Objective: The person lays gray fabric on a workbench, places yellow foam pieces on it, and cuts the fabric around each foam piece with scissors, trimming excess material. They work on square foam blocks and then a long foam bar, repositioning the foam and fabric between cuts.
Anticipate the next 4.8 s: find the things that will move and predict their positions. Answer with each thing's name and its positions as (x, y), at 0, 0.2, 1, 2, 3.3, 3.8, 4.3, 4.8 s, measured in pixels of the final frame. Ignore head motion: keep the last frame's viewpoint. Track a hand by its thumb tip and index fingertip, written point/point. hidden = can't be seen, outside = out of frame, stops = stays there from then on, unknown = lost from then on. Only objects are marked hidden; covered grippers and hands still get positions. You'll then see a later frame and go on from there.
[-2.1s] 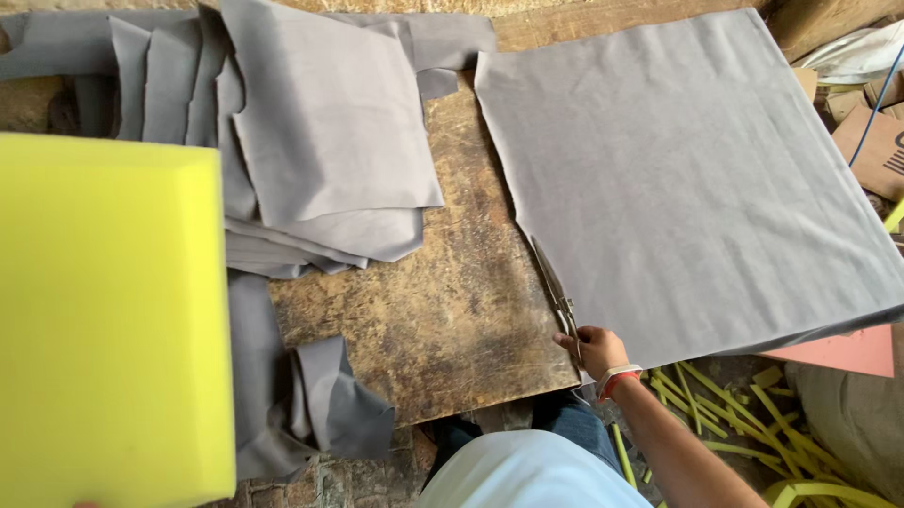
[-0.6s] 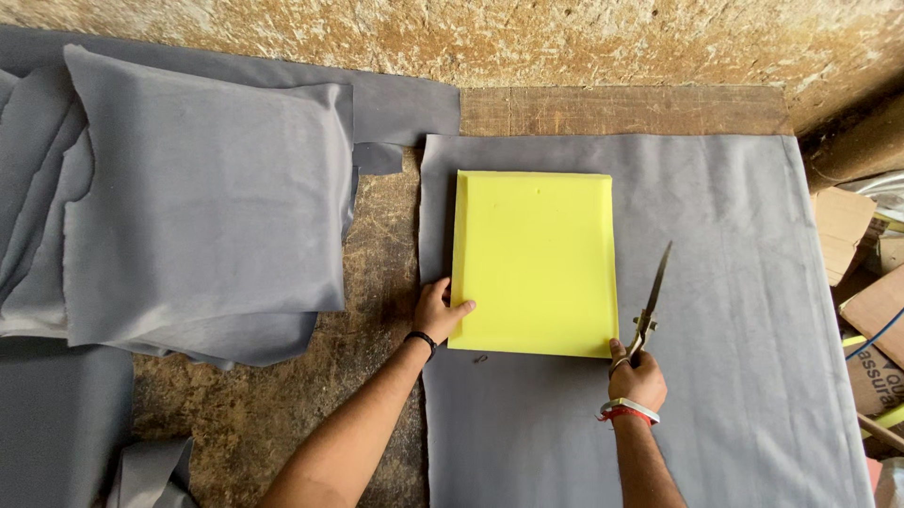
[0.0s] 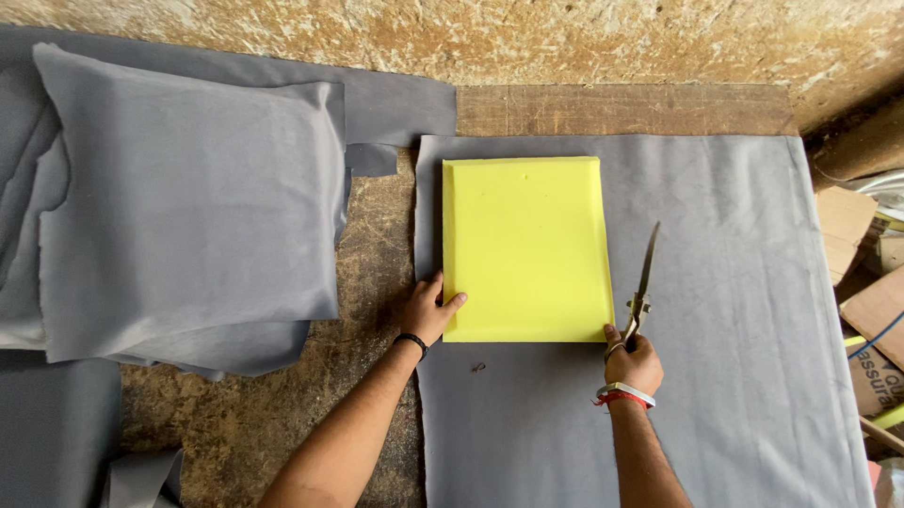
large metal scissors: (640, 301) (641, 297) (487, 389) (525, 344) (438, 347) (437, 355) (486, 349) (501, 348)
left hand: (465, 295)/(438, 271) (463, 287)/(439, 267) (394, 368)/(369, 303) (384, 408)/(402, 327) (428, 311)/(449, 305) (462, 333)/(470, 336) (453, 325)/(463, 328) (454, 325)/(452, 330)
right hand: (609, 325)/(620, 340) (609, 322)/(618, 337) (470, 411)/(459, 438) (503, 326)/(487, 344) (412, 324)/(398, 324) (406, 328)/(393, 338) (456, 326)/(432, 339) (480, 325)/(460, 338)

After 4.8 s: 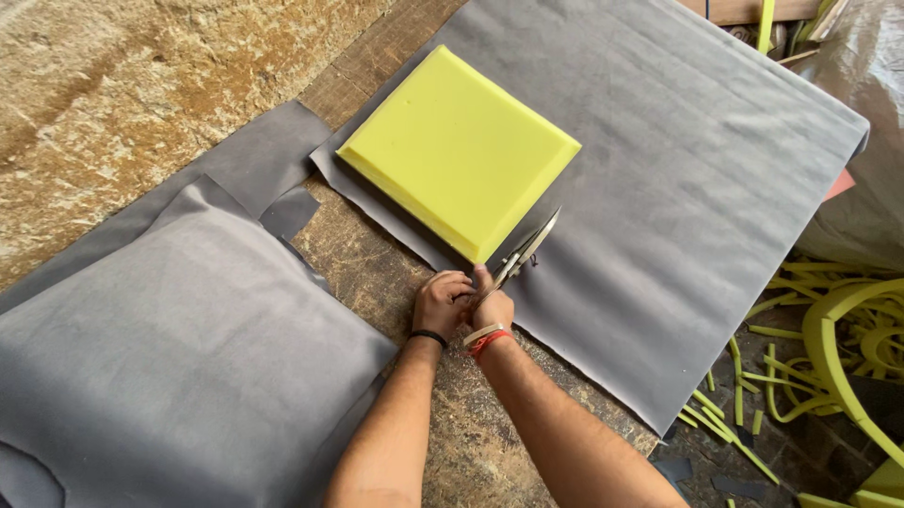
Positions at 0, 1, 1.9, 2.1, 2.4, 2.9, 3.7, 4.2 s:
large metal scissors: (514, 262) (574, 189) (603, 167) (584, 151) (560, 135) (531, 114) (481, 69) (464, 37)
left hand: (466, 288)/(468, 292) (444, 306)/(450, 304) (536, 254)/(508, 240) (540, 256)/(510, 241) (546, 257)/(517, 243) (552, 256)/(523, 242) stops
right hand: (483, 264)/(480, 288) (538, 192)/(536, 214) (588, 219)/(610, 230) (578, 210)/(599, 217) (555, 193)/(579, 202) (517, 161)/(544, 175) (471, 126)/(505, 128) (462, 94)/(490, 103)

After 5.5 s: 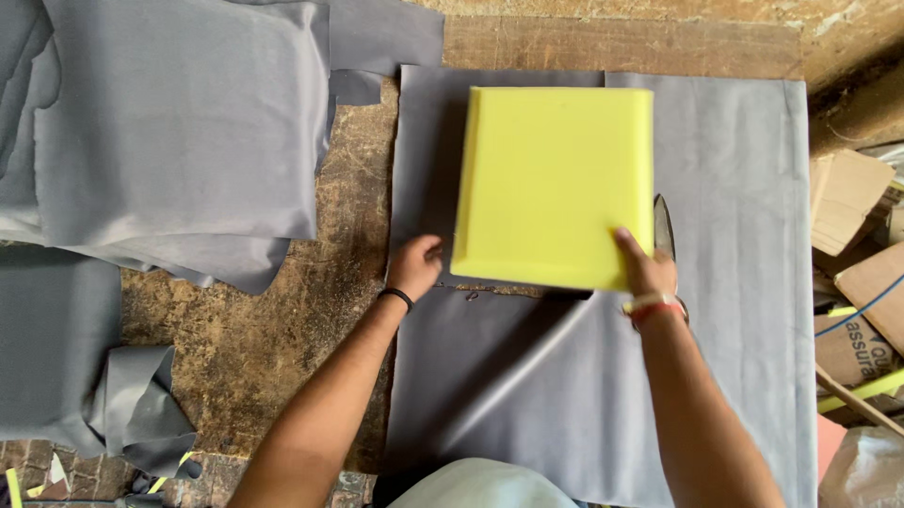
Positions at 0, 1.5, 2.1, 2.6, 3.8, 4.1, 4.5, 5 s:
square yellow foam block: (555, 188) (499, 340) (499, 340) hidden hidden hidden hidden hidden
large metal scissors: (664, 247) (655, 271) stops
square gray fabric piece: (428, 176) (489, 199) (500, 280) (495, 279) (195, 151) (53, 33) (119, 99) (119, 99)
left hand: (440, 261)/(442, 239) (394, 265)/(408, 253) (400, 352)/(421, 339) (411, 377)/(428, 373) (203, 215)/(215, 209) (146, 105)/(157, 112) (281, 263)/(264, 255) (448, 318)/(421, 293)
right hand: (624, 237)/(629, 252) (577, 258)/(580, 246) (631, 310)/(642, 281) (612, 344)/(629, 317) (402, 211)/(418, 183) (411, 278)/(418, 262) (517, 335)/(525, 328) (623, 335)/(663, 327)

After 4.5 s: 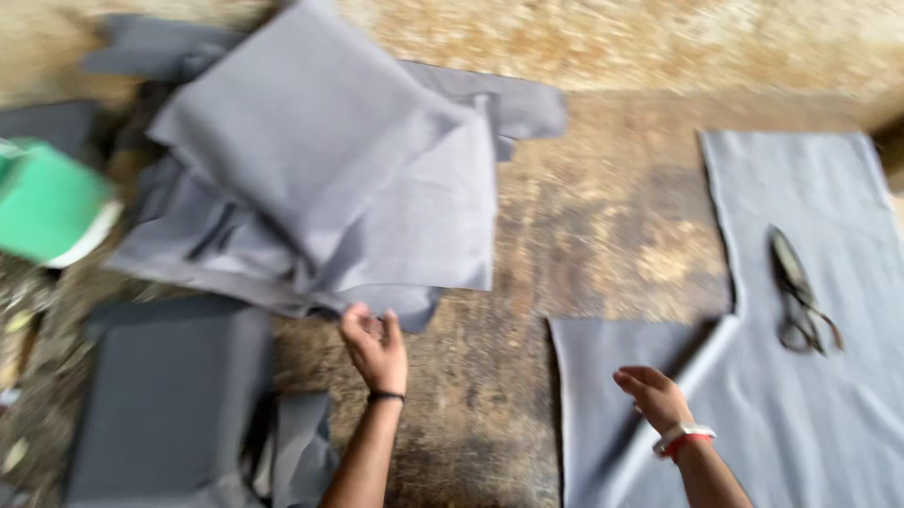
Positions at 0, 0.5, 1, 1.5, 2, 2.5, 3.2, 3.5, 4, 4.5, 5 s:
large metal scissors: (801, 291) (801, 291) (778, 287) (725, 281) (836, 86) (743, 337) (760, 433) (762, 420) (791, 425) stops
large gray fabric sheet: (756, 353) (756, 353) (748, 355) (712, 357) (656, 284) (714, 292) (676, 312) (672, 306) (689, 324) stops
left hand: (396, 312)/(376, 306) (546, 365)/(514, 341) (528, 328)/(521, 319) (556, 234)/(568, 224) (534, 89)/(515, 70) (541, 411)/(539, 377) (431, 448)/(410, 435) (411, 461)/(411, 438) (513, 406)/(522, 393) outside outside
right hand: (620, 376)/(621, 371) (729, 369)/(764, 359) (727, 309)/(742, 300) (693, 296)/(688, 272) (730, 107)/(735, 106) (715, 375)/(725, 342) (720, 428)/(735, 410) (723, 417)/(747, 408) outside outside outside

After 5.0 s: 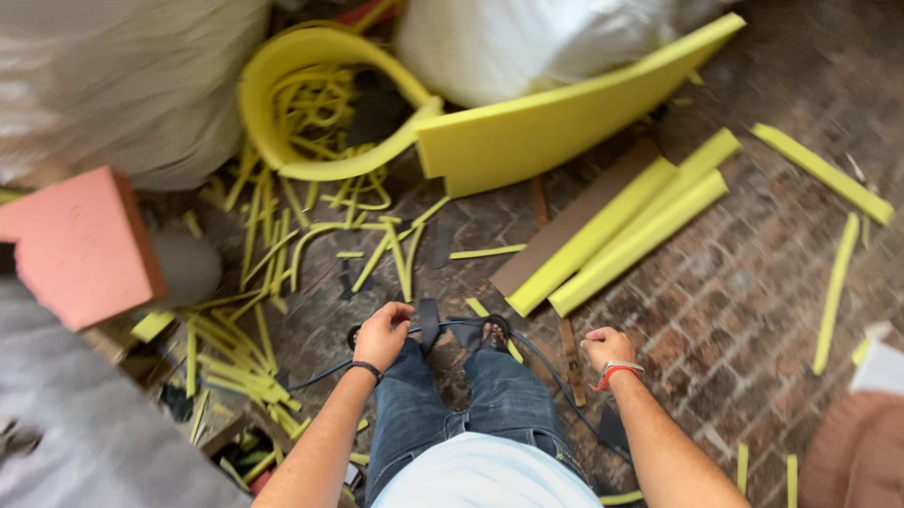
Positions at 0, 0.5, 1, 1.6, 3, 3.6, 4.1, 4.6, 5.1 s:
large gray fabric sheet: (85, 423) (85, 423) (85, 423) (85, 423) (85, 423) (2, 458) (55, 484) (77, 483) (21, 492)
long yellow foam bar: (593, 236) (593, 236) (593, 236) (606, 247) outside outside outside outside outside
left hand: (405, 324)/(407, 311) (462, 336)/(464, 326) (471, 300)/(470, 286) (464, 284)/(464, 277) outside outside (305, 498)/outside (347, 491)/(349, 482) (359, 468)/(359, 462)
right hand: (581, 342)/(589, 337) (545, 384)/(553, 382) (520, 310)/(532, 310) (554, 304)/(556, 310) (294, 402)/(290, 384) (226, 460)/(205, 438) (236, 456)/(231, 426) (257, 459)/(259, 442) (270, 437)/(263, 431)

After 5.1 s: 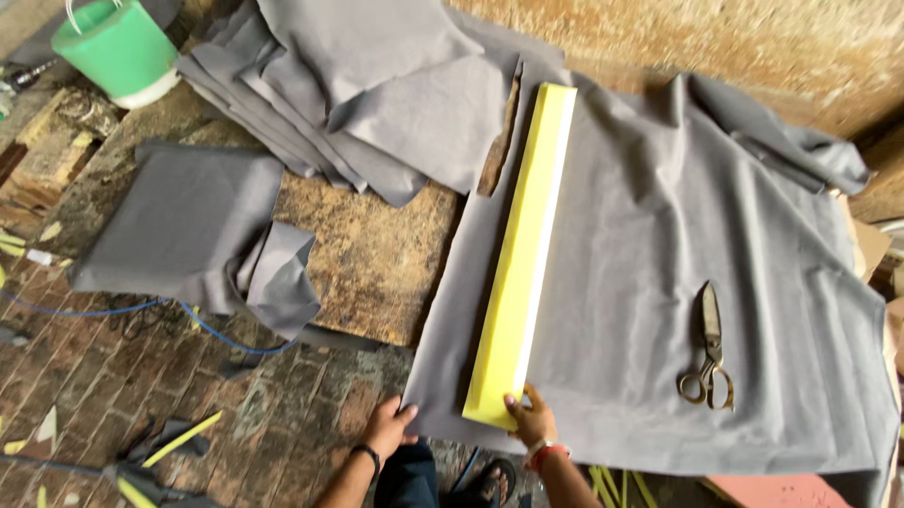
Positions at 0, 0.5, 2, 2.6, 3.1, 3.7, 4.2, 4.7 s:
large metal scissors: (710, 350) (710, 350) (430, 499) (435, 423) (453, 363) (468, 308) (479, 263) (490, 240)
large gray fabric sheet: (650, 282) (654, 283) (632, 354) (641, 326) (665, 256) stops
narrow gray fabric strip: hidden hidden hidden hidden (458, 322) (446, 332) stops
left hand: (415, 406)/(419, 404) (414, 408)/(417, 404) (431, 416)/(430, 419) (437, 417)/(432, 417) (417, 415)/(408, 408) (400, 425)/(392, 416) (377, 434)/(376, 434) (371, 430)/(372, 424)
right hand: (505, 393)/(514, 382) (512, 394)/(518, 393) outside (424, 451)/(427, 476) (436, 389)/(444, 412) (450, 333)/(460, 360) (471, 303)/(483, 326) (483, 267)/(499, 292)

